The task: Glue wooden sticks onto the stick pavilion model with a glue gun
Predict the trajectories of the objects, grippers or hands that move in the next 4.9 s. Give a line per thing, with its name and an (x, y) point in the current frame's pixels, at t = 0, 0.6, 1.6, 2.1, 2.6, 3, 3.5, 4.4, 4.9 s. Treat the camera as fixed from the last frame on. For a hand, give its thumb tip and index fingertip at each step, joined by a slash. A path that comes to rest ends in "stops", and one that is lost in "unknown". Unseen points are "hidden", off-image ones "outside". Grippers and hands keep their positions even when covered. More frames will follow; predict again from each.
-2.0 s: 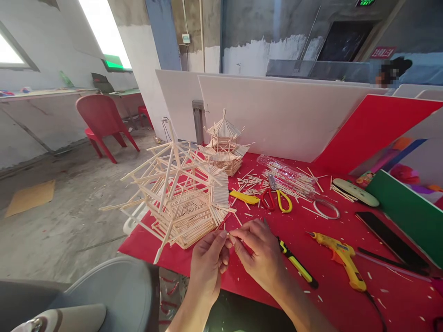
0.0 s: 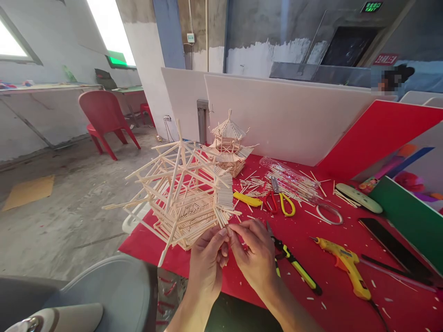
short wooden stick: (228, 229) hidden hidden hidden hidden hidden hidden hidden (245, 245)
left hand: (228, 230)/(227, 233) (216, 238)/(213, 249) (220, 247)/(217, 258) (217, 253)/(213, 264) (215, 245)/(211, 247) (212, 250)/(209, 251) (206, 250)/(209, 246) (252, 242)/(254, 246) (248, 244)/(247, 245)
right hand: (234, 231)/(228, 228) (240, 235)/(242, 238) (250, 245)/(254, 252) (250, 257)/(246, 259) (238, 253)/(228, 249) (239, 227)/(230, 224) (240, 221)/(232, 222) (275, 239)/(270, 241) (346, 263)/(353, 269)

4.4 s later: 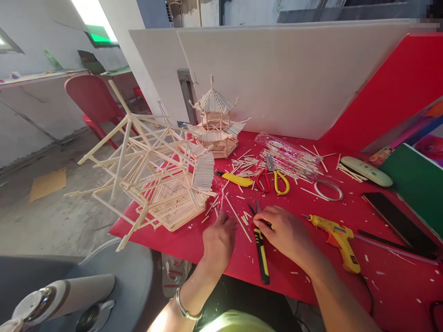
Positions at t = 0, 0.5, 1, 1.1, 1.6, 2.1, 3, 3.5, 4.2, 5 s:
yellow hot glue gun: (338, 232) (336, 232) (345, 232) (357, 227) (255, 224) (270, 213) (246, 212) (247, 212) (250, 210) (251, 207)
short wooden stick: hidden (224, 227) (210, 226) (218, 227) (237, 227) (211, 227) (201, 212) (201, 213) (205, 212) (205, 209)
left hand: (235, 223)/(239, 226) (226, 226)/(226, 227) (212, 228)/(210, 227) (222, 228)/(222, 230) (245, 224)/(244, 229) (211, 232)/(209, 224) (199, 218)/(197, 213) (200, 216)/(197, 210) (205, 219)/(207, 215) (207, 217)/(207, 214)
right hand: (258, 219)/(255, 221) (336, 239)/(343, 244) (345, 240)/(350, 245) (358, 239)/(351, 237) (238, 238)/(244, 228) (259, 227)/(271, 216) (227, 227)/(253, 213) (234, 222)/(255, 210) (237, 220)/(255, 212) (241, 217)/(258, 208)

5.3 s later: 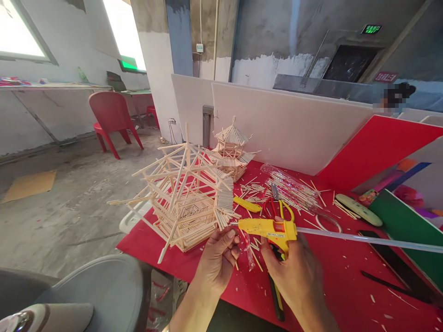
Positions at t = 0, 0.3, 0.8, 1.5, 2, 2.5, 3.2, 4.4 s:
yellow hot glue gun: (271, 230) (271, 230) (269, 230) (269, 231) (271, 231) (271, 232) (339, 263) (327, 262)
short wooden stick: (232, 227) (232, 227) (230, 227) (229, 229) (229, 229) (229, 229) (232, 233) (228, 237)
left hand: (236, 233)/(230, 228) (236, 233)/(231, 227) (235, 235)/(231, 228) (234, 236)/(230, 231) (233, 236)/(229, 231) (233, 236)/(228, 232) (235, 238)/(233, 237) (228, 237)/(232, 241)
right hand: (264, 238)/(276, 235) (264, 238)/(275, 231) (264, 240)/(273, 239) (265, 239)/(274, 232) (267, 240)/(275, 236) (262, 238)/(273, 232) (329, 266)/(328, 258) (237, 242)/(235, 239)

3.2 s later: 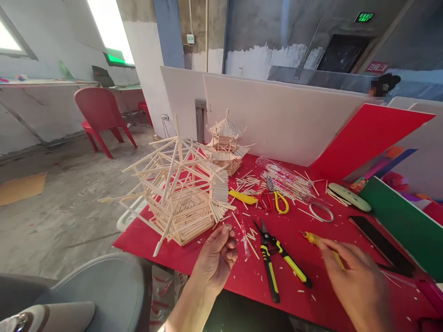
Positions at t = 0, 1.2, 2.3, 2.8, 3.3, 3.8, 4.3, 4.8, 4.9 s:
yellow hot glue gun: (328, 247) (316, 246) stops
left hand: (229, 230)/(227, 229) (223, 229)/(226, 233) (220, 230)/(227, 230) (221, 230)/(228, 236) (217, 227)/(221, 230) (217, 227)/(221, 225) stops
right hand: (319, 250)/(319, 243) (231, 233)/(229, 230) (229, 235)/(228, 226) (229, 235)/(225, 227) (229, 222)/(229, 214) stops

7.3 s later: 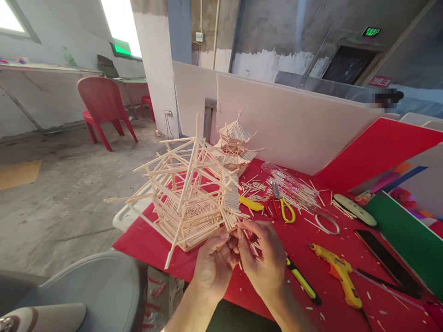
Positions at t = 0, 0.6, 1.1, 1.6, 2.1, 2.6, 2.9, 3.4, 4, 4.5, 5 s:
short wooden stick: (235, 228) (234, 229) (235, 229) (235, 229) (235, 229) (240, 230) (246, 230) (246, 228) (243, 235) (236, 229) (233, 229)
left hand: (229, 236)/(233, 230) (228, 236)/(234, 231) (228, 235)/(235, 230) (228, 235)/(236, 231) (228, 234)/(236, 231) (240, 228)/(238, 232) (245, 229)/(241, 231) (246, 233)/(240, 232) (245, 239)/(236, 240) (233, 232)/(232, 230) (230, 227)/(232, 232)
right hand: (245, 234)/(241, 223) (243, 237)/(240, 224) (245, 238)/(242, 224) (244, 238)/(240, 224) (247, 239)/(244, 226) (248, 240)/(247, 227) (254, 241)/(254, 228) (255, 242)/(254, 228) (253, 239)/(251, 230) (243, 227)/(234, 227) (239, 228)/(233, 230)

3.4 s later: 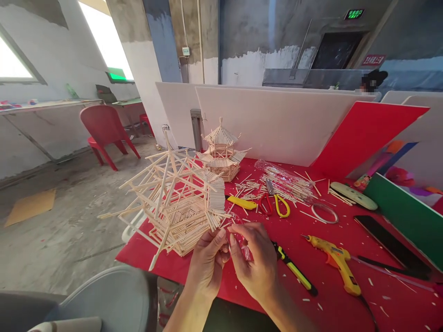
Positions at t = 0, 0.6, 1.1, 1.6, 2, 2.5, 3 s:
short wooden stick: (227, 229) (226, 235) (219, 230) stops
left hand: (227, 233)/(225, 233) (227, 239)/(222, 240) (215, 234)/(216, 232) (213, 229)/(216, 234) stops
right hand: (236, 240)/(231, 228) (234, 238)/(231, 230) (225, 228)/(219, 229) (222, 229)/(219, 231) stops

